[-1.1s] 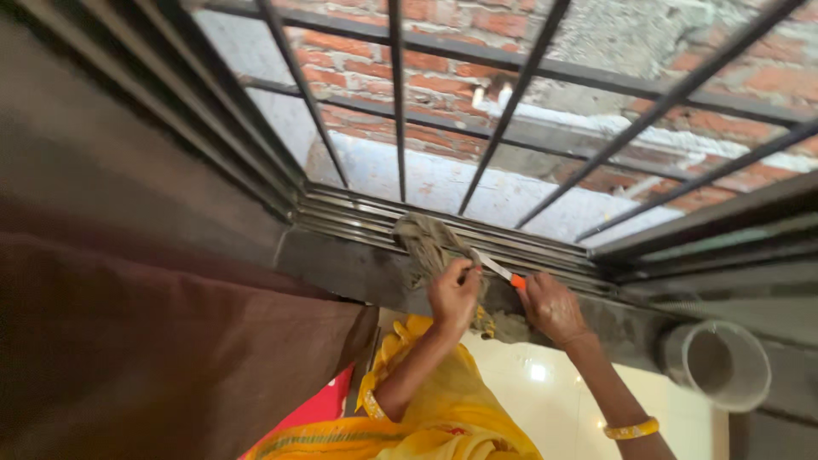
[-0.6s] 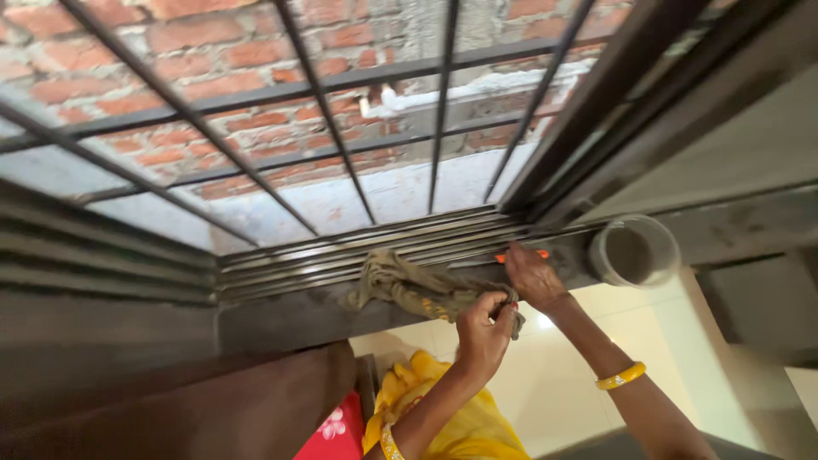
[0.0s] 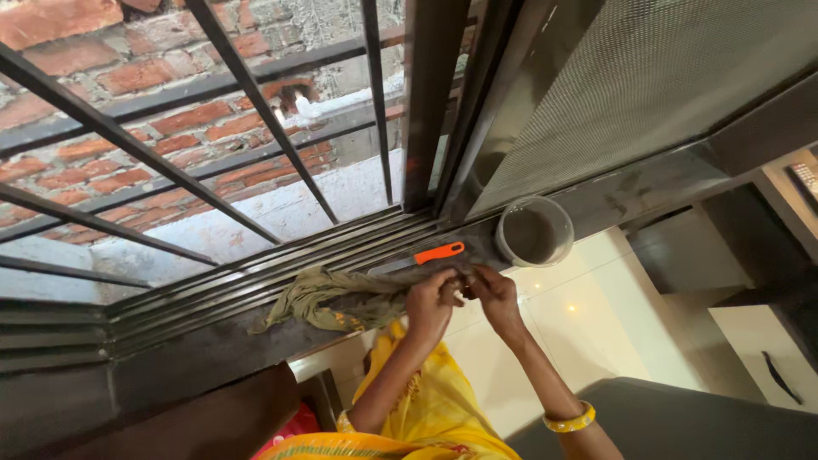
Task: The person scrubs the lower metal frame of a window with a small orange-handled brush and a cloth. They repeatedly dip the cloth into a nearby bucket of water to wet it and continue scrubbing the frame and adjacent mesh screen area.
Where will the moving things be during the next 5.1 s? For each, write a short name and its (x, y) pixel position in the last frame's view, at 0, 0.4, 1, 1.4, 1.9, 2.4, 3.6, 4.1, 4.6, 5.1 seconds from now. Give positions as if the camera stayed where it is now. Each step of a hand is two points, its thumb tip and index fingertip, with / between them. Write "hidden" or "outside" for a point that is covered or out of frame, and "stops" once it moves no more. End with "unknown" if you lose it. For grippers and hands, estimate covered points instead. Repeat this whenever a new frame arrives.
olive-grey cleaning cloth: (364, 299) (366, 287) (466, 232) (537, 229) (538, 243) (530, 236) (527, 229) (527, 230) (525, 236) (529, 230)
left hand: (449, 282)/(453, 270) (426, 269)/(428, 259) (461, 241)/(453, 231) (522, 218)/(530, 212) (532, 229)/(526, 228) (523, 224)/(543, 207) (514, 222)/(530, 199) (522, 225)/(531, 206) (520, 223)/(525, 218) (522, 227)/(534, 201)
right hand: (473, 276)/(466, 267) (490, 252)/(473, 249) (514, 231)/(504, 232) (555, 219)/(558, 212) (555, 237)/(558, 219) (536, 236)/(539, 238) (536, 235)/(541, 232) (545, 231)/(550, 216) (529, 234)/(534, 232) (536, 238)/(540, 236)

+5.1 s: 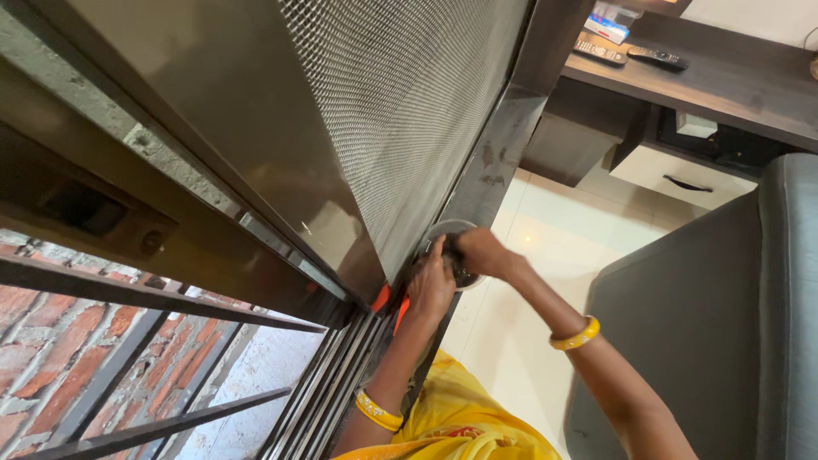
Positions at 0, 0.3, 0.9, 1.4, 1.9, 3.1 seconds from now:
olive-grey cleaning cloth: (454, 259) (446, 255) (458, 264) (468, 262) (469, 264) (388, 386)
left hand: (447, 263)/(439, 237) (436, 260)/(433, 234) (451, 239)/(454, 227) (466, 234)/(468, 232) (465, 225)/(468, 238) (386, 359)/(375, 334)
right hand: (464, 259)/(465, 254) (454, 253)/(457, 248) (468, 251)/(462, 241) (475, 256)/(471, 245) (477, 254)/(473, 246) (411, 353)/(401, 344)

